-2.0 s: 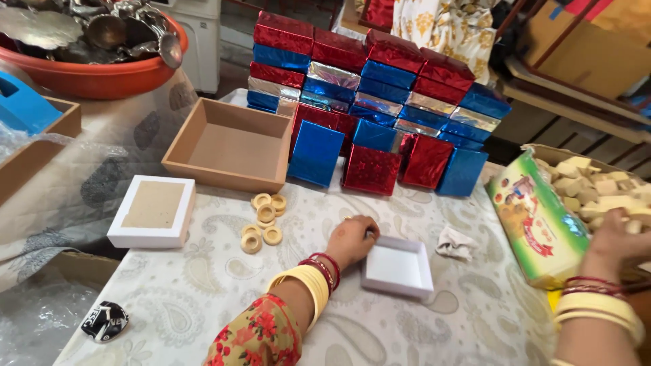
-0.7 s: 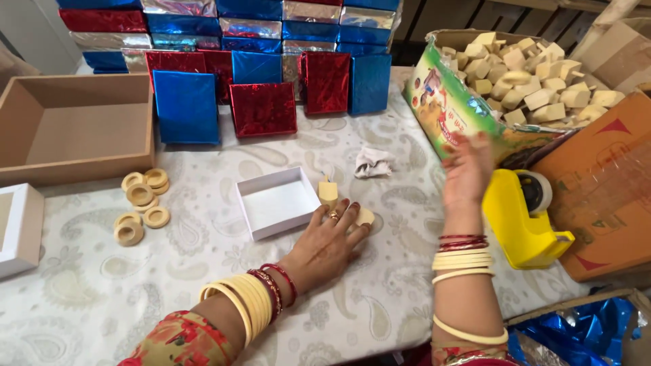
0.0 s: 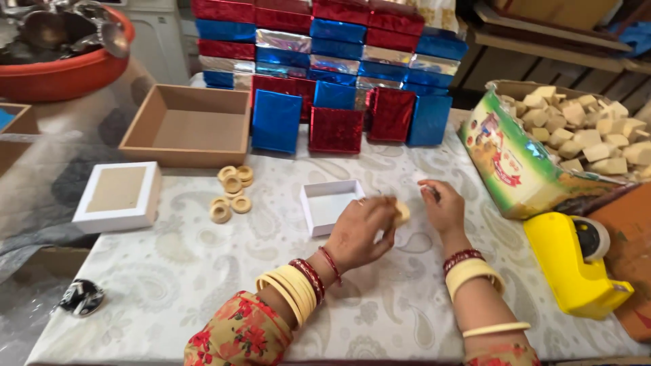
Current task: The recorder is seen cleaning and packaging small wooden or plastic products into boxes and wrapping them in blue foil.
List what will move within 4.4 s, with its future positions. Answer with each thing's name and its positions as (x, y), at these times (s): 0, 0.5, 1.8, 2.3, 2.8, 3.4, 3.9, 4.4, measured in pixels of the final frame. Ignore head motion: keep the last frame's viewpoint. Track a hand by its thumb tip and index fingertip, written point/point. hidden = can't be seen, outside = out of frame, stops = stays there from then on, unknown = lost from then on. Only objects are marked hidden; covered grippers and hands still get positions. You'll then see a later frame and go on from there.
white cleaning cloth: (405, 165) (352, 114) (365, 151) (372, 187) (379, 158) (388, 166) (380, 189) (393, 159)
left hand: (389, 228)/(395, 210) (342, 124)/(346, 122) (354, 130)/(353, 141) (359, 148)/(358, 160) (385, 191)/(347, 196) (386, 196)/(347, 198) (380, 230)/(348, 220) (377, 161)/(354, 174)
right hand: (424, 190)/(422, 183) (352, 144)/(351, 119) (356, 161)/(359, 148) (382, 183)/(377, 163) (385, 172)/(368, 171) (392, 180)/(374, 173) (387, 187)/(361, 186) (396, 157)/(379, 151)

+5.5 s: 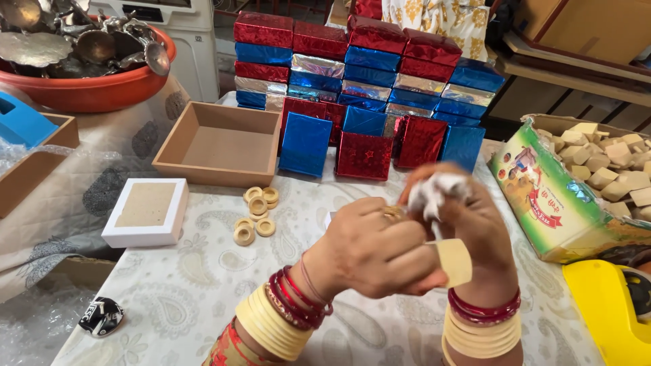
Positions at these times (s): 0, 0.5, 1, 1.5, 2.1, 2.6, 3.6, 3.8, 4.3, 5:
white cleaning cloth: (437, 193) (452, 224) (468, 216) (481, 210) (437, 233) (440, 213) (427, 190) (451, 254) (436, 188) (441, 189)
pale wooden spinning top: (451, 262) (418, 213) (406, 209) (391, 175) (409, 227) (420, 233) (415, 213) (420, 244) (416, 225) (423, 224)
left hand: (446, 264)/(406, 255) (396, 183)/(395, 209) (437, 249)/(399, 186) (411, 181)/(398, 162) (424, 213)/(396, 221) (461, 251)/(402, 218) (443, 230)/(406, 200) (422, 203)/(426, 225) (450, 260)/(418, 200) (456, 264)/(422, 199)
right hand: (448, 196)/(431, 181) (436, 249)/(425, 190) (415, 195)/(398, 180) (488, 235)/(480, 192) (445, 250)/(436, 207) (458, 219)/(432, 204) (445, 192)/(427, 183) (451, 250)/(454, 235) (440, 208)/(430, 186) (454, 196)/(436, 191)

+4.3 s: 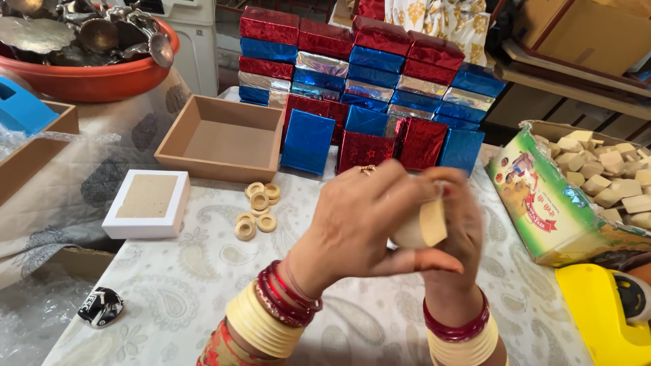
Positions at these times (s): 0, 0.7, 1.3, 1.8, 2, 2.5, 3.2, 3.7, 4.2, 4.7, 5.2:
white cleaning cloth: (439, 189) (445, 191) (442, 204) (488, 272) (460, 213) (499, 307) (491, 198) (496, 302) (483, 184) (484, 308) (529, 225)
pale wooden spinning top: (422, 224) (429, 222) (446, 223) (452, 257) (456, 230) (448, 284) (472, 224) (450, 276) (473, 216) (456, 289) (485, 237)
left hand: (455, 258)/(425, 200) (461, 262)/(428, 198) (469, 275)/(441, 236) (463, 261)/(453, 243) (470, 274)/(458, 231) (447, 295)/(448, 266) (467, 274)/(465, 208) (452, 295)/(461, 274) (451, 245)/(468, 188) (434, 242)/(467, 267) (440, 244)/(430, 176)
right hand: (444, 209)/(434, 187) (457, 198)/(439, 193) (479, 201)/(450, 196) (475, 282)/(491, 265) (502, 224)/(474, 213) (473, 343)/(509, 313) (518, 206)/(490, 196) (442, 311)/(501, 306) (509, 192)/(487, 174) (485, 355)/(506, 328) (543, 242)/(526, 218)

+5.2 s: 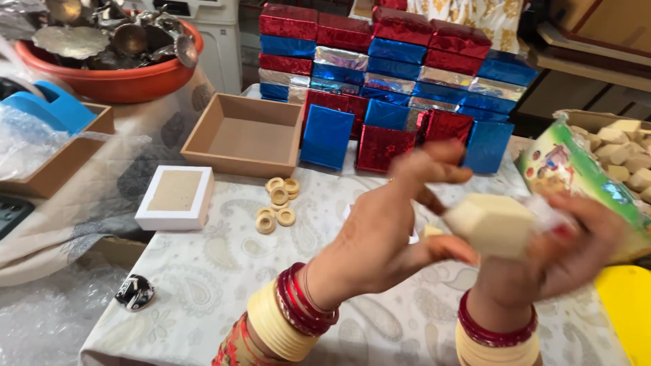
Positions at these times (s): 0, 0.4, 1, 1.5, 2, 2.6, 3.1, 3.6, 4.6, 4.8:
white cleaning cloth: (547, 216) (533, 215) (476, 203) (567, 191) (494, 184) (623, 201) (622, 204) (621, 207) (465, 192) (476, 192)
pale wooden spinning top: (490, 225) (501, 220) (480, 183) (402, 137) (414, 199) (405, 207) (372, 205) (339, 203) stops
yellowish wooden spinning top: (431, 233) (431, 233) (431, 233) (431, 233) (431, 233) (431, 233) (431, 233) (451, 223) (447, 181) (445, 166)
left hand: (446, 232)/(439, 165) (439, 183)/(448, 156) (456, 227)/(446, 178) (396, 156)/(372, 132) (399, 208)/(388, 184) (385, 218)/(381, 199) (381, 188)/(375, 171) (445, 239)/(448, 215) (455, 203)/(458, 175) (410, 155)/(396, 132)
right hand: (561, 234)/(546, 209) (548, 231)/(553, 212) (503, 191)/(493, 178) (599, 211)/(560, 196) (515, 194)/(502, 159) (633, 216)/(620, 188) unknown

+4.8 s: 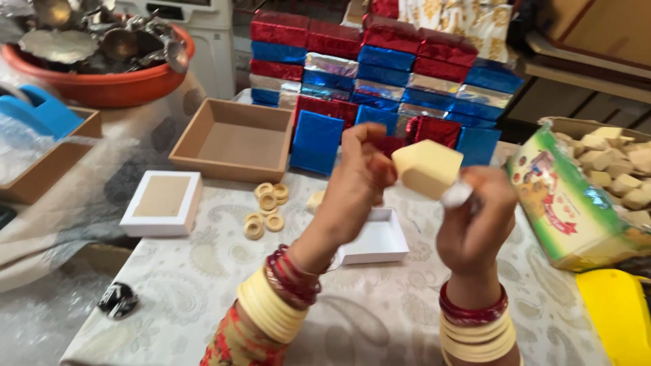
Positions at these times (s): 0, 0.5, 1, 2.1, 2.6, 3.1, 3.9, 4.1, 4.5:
white cleaning cloth: (458, 194) (450, 189) (472, 171) (377, 191) (412, 168) (433, 173) (409, 176) (400, 187) (400, 191)
yellowish wooden spinning top: (427, 168) (429, 162) (405, 167) (376, 154) (387, 172) (392, 168) (400, 162) (393, 169) hidden
left hand: (391, 155)/(381, 133) (432, 197)/(413, 137) (399, 160)/(416, 149) (342, 140)/(376, 128) (398, 166)/(400, 163) (371, 143)/(397, 145) (388, 161)/(408, 154) (374, 157)/(397, 154) (379, 162)/(386, 177)
right hand: (459, 184)/(468, 181) (452, 169)/(446, 167) (467, 169)/(476, 157) (393, 198)/(383, 181) (410, 180)/(413, 161) (425, 185)/(427, 167) (403, 193)/(410, 171) (405, 202)/(402, 188) (406, 199)/(410, 180)

